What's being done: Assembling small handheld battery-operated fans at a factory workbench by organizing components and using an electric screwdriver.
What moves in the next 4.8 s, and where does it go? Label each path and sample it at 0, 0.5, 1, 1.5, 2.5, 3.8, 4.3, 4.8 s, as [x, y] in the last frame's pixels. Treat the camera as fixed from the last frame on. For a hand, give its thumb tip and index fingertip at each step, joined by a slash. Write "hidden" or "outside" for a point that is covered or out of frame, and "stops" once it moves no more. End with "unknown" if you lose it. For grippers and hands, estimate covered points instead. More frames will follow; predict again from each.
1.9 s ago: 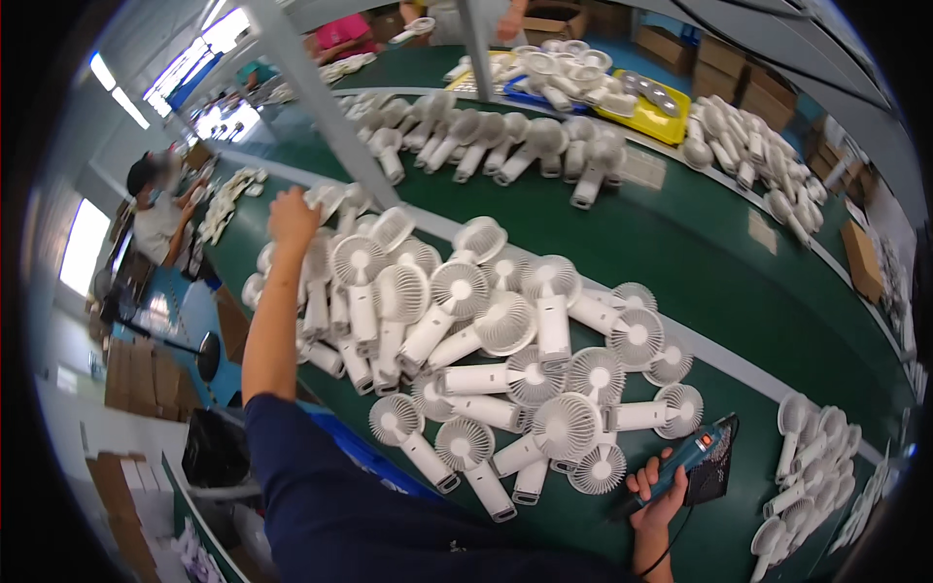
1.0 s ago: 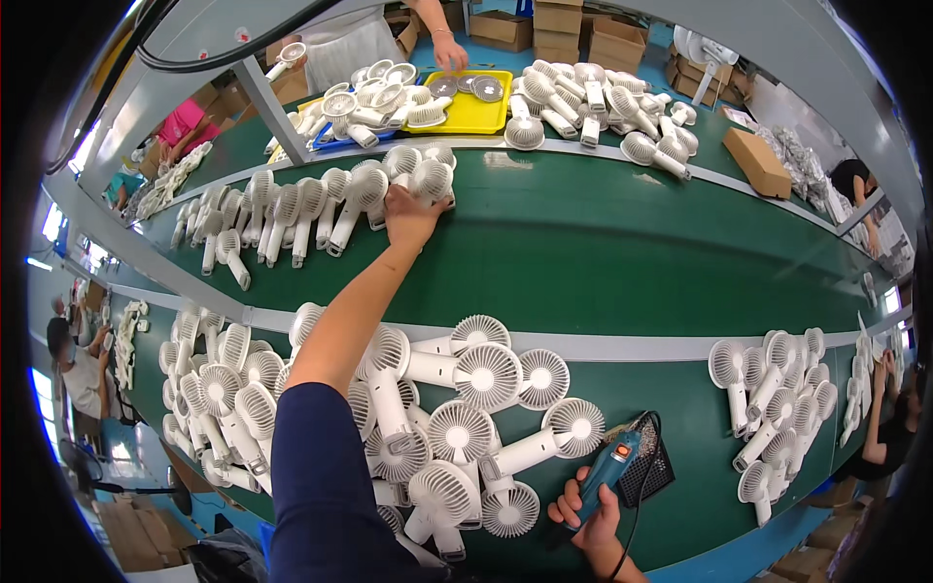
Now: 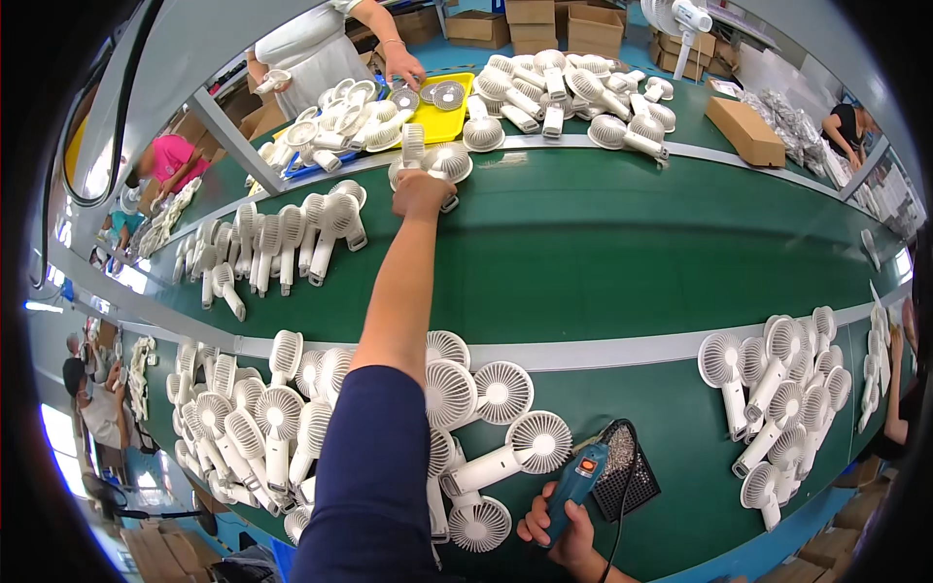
bunch of white handheld fans: [429, 165] [413, 161] [240, 501] [167, 474] [148, 390] [179, 410] stops
left hand: [448, 188]/[402, 177] [437, 200]/[402, 194] [303, 544]/[248, 488] [200, 480]/[181, 464] [168, 396]/[165, 393] [170, 416]/[167, 424] [280, 345]/[282, 300] [275, 340]/[280, 315]
right hand: [572, 501]/[545, 492] [577, 487]/[554, 483] [579, 476]/[558, 476] [581, 475]/[560, 473] [589, 474]/[567, 470] [589, 478]/[565, 474] stops

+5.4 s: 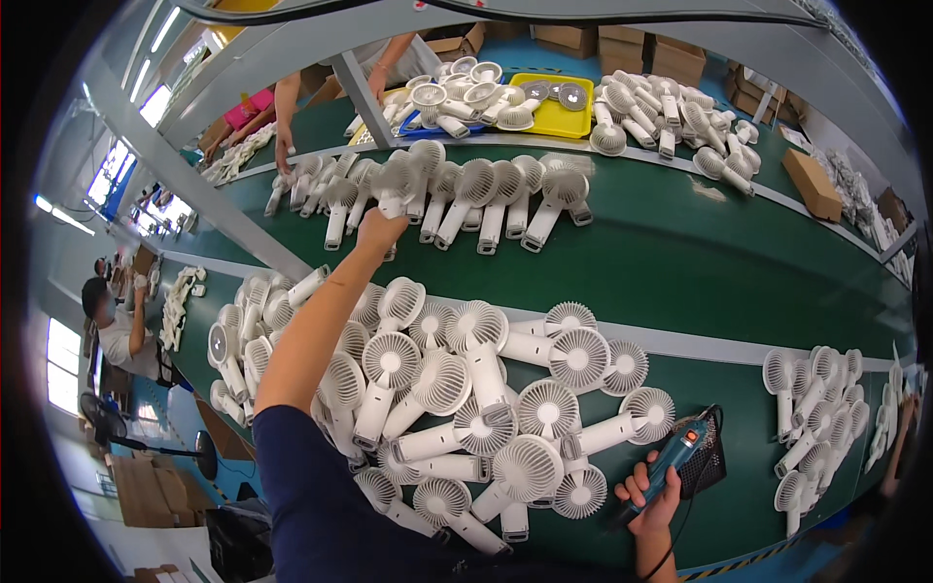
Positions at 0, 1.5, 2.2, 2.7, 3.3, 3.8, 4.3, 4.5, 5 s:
teal electric screwdriver: [669, 461] [744, 470] [758, 466] [758, 475] [759, 472] [768, 468] stops
pair of white handheld fans: [395, 191] [248, 495] [211, 364] [238, 286] [237, 319] [280, 325] hidden hidden hidden
left hand: [409, 221]/[398, 222] [292, 501]/[275, 493] [244, 382]/[227, 381] [248, 309]/[234, 307] [249, 335]/[236, 330] [291, 346]/[271, 323] [299, 508]/[280, 500] [379, 554]/[370, 551] [345, 502]/[341, 499]
right hand: [673, 465]/[654, 456] [734, 478]/[726, 473] [739, 478]/[733, 487] [741, 485]/[734, 496] [743, 481]/[736, 488] [753, 473]/[743, 479] [754, 463]/[742, 464] stops

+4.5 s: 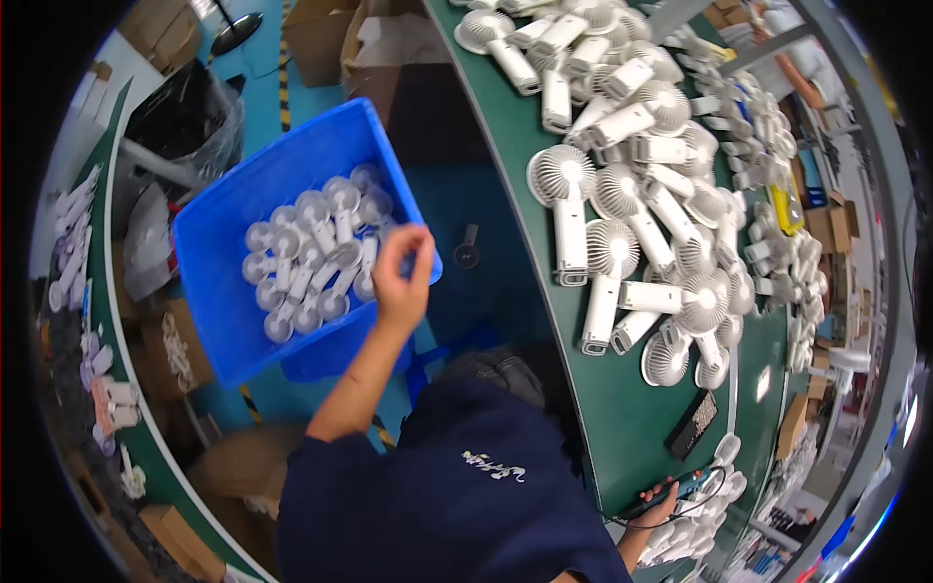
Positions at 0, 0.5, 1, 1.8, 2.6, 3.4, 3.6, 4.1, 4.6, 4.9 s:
teal electric screwdriver: [674, 490] [668, 492] hidden hidden [685, 486] [655, 489] [645, 492] [640, 498] [623, 482] [633, 475]
white handheld fan: [466, 249] hidden hidden [469, 259] [467, 299] outside [620, 8] [638, 12] hidden hidden
white handheld fan: hidden hidden hidden hidden hidden [651, 97] [651, 97] [695, 105] [742, 117] [810, 234]
left hand: [425, 233]/[419, 220] [501, 155]/[500, 148] [463, 308]/[457, 305] [488, 270]/[483, 255] [475, 329]/[468, 300] [633, 11]/outside [627, 34]/outside [691, 89]/[708, 84] [733, 115]/[747, 100] [813, 217]/[809, 198]
right hand: [678, 484]/[668, 478] [671, 486]/[663, 480] [690, 433]/[678, 440] [723, 347]/[720, 360] [695, 459]/[683, 463] [662, 485]/[646, 491] [660, 487]/[643, 493] [654, 489]/[640, 496] [653, 482]/[661, 486] [653, 494]/[669, 498]

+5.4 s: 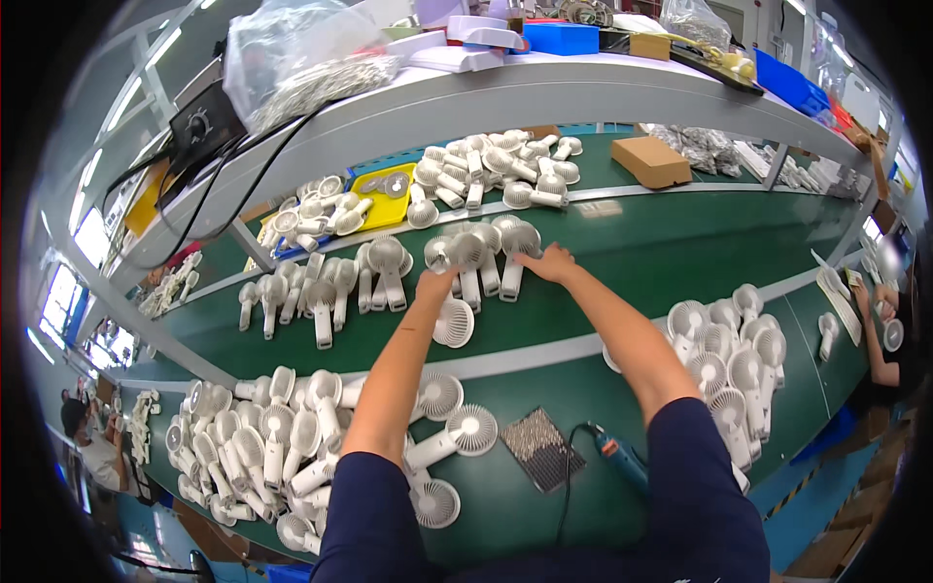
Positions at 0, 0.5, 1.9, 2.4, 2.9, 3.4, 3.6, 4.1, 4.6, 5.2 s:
white handheld fan: [452, 312] [470, 295] [204, 495] [200, 481] [208, 480] [196, 490] [191, 497] [198, 502] [205, 499] [256, 544]
bunch of white handheld fans: [483, 252] [482, 242] [162, 444] [169, 431] [172, 439] [162, 465] [162, 465] hidden hidden hidden
white handheld fan: hidden hidden hidden hidden [192, 394] [206, 416] [200, 428] [233, 505] [207, 452] [230, 364]
white handheld fan: hidden hidden hidden hidden hidden [260, 531] [260, 531] [260, 533] [236, 501] [224, 396]
left hand: [460, 270]/[437, 275] [484, 246]/[484, 255] [176, 454]/[182, 447] [179, 429]/[190, 435] [187, 442]/[194, 449] [171, 483]/[180, 485] [169, 503]/[178, 503] [181, 513]/[190, 510] [183, 502]/[190, 496] [229, 534]/[230, 534]
right hand: [509, 261]/[547, 247] [488, 244]/[491, 253] [182, 442]/[195, 438] [183, 421]/[195, 424] [191, 407]/[203, 407] [206, 425]/[219, 412] [205, 441]/[213, 417] [258, 533]/[247, 493] [225, 480]/[229, 451] [231, 364]/[244, 363]

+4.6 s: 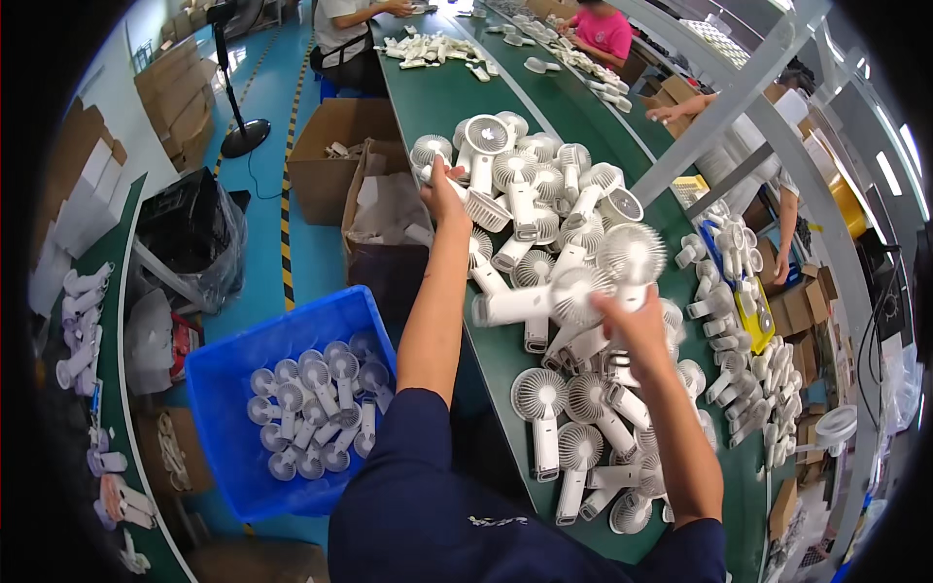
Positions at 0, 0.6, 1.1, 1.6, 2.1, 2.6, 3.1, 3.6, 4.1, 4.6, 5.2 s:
white handheld fan: [469, 200] [391, 256] hidden hidden hidden [292, 209] [465, 378] [548, 487] [565, 533] [612, 534] [644, 474]
white handheld fan: [631, 268] [724, 302] [757, 341] [739, 312] [742, 243] [773, 397] [753, 502] [702, 531] [653, 533] stops
white handheld fan: [554, 300] [675, 275] [722, 324] [709, 291] [688, 236] [727, 401] [701, 522] [634, 543] stops
white handheld fan: [396, 232] [396, 232] [396, 232] [387, 219] [376, 203] [362, 184] [561, 345] [629, 453] [639, 500] [695, 528] [677, 479]
left hand: [440, 156]/[448, 164] [386, 212]/[383, 211] unknown
right hand: [598, 295]/[619, 286] [717, 296]/[709, 302] [749, 343]/[738, 345] [741, 321]/[734, 325] [741, 262]/[731, 262] [762, 400]/[752, 397] [730, 514]/[735, 495] [678, 533]/[685, 529] [639, 544]/[668, 540] [696, 531]/[690, 518] [668, 492]/[686, 469]

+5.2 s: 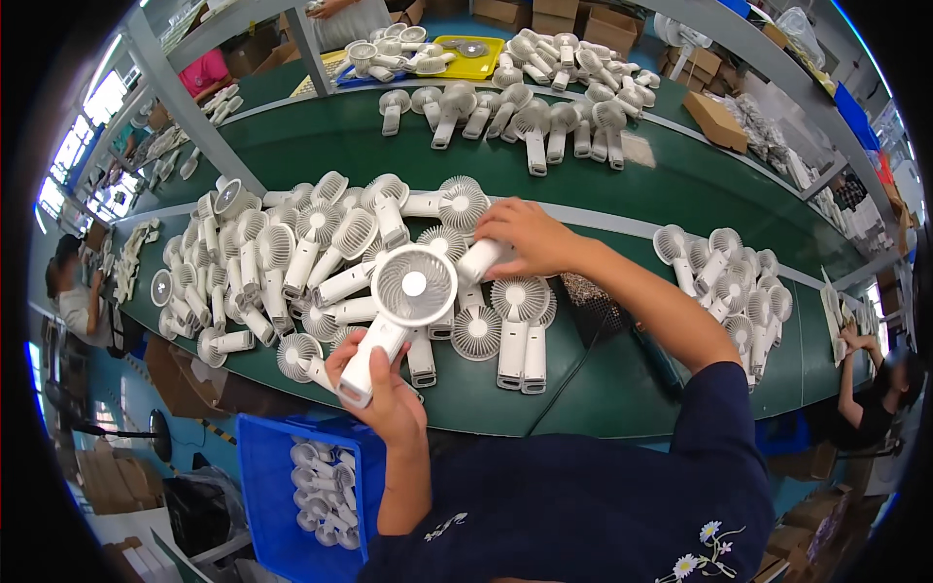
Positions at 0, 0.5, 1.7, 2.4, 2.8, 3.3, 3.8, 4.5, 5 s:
white handheld fan: [397, 313] [440, 247] [444, 235] [444, 235] [444, 235] [444, 235] [444, 235] hidden hidden
white handheld fan: [488, 254] [503, 242] hidden hidden hidden hidden hidden hidden hidden
bunch of white handheld fans: [589, 128] [589, 128] [595, 132] [620, 126] [640, 128] [617, 104] [331, 434] [326, 461] [346, 452]
left hand: [373, 346]/[351, 342] [410, 246]/[382, 237] [591, 173]/[566, 152] [608, 139]/[589, 134] [639, 153]/[612, 135] [637, 162]/[612, 138] [382, 456]/[348, 458] [351, 470]/[347, 469] [373, 466]/[368, 464]
right hand: [500, 270]/[486, 236] [530, 216]/[525, 195] [600, 150]/[619, 151] [619, 141]/[619, 145] [638, 148]/[623, 145] [648, 136]/[632, 136] [343, 388]/[340, 387] [352, 459]/[361, 449] [384, 460]/[388, 439]

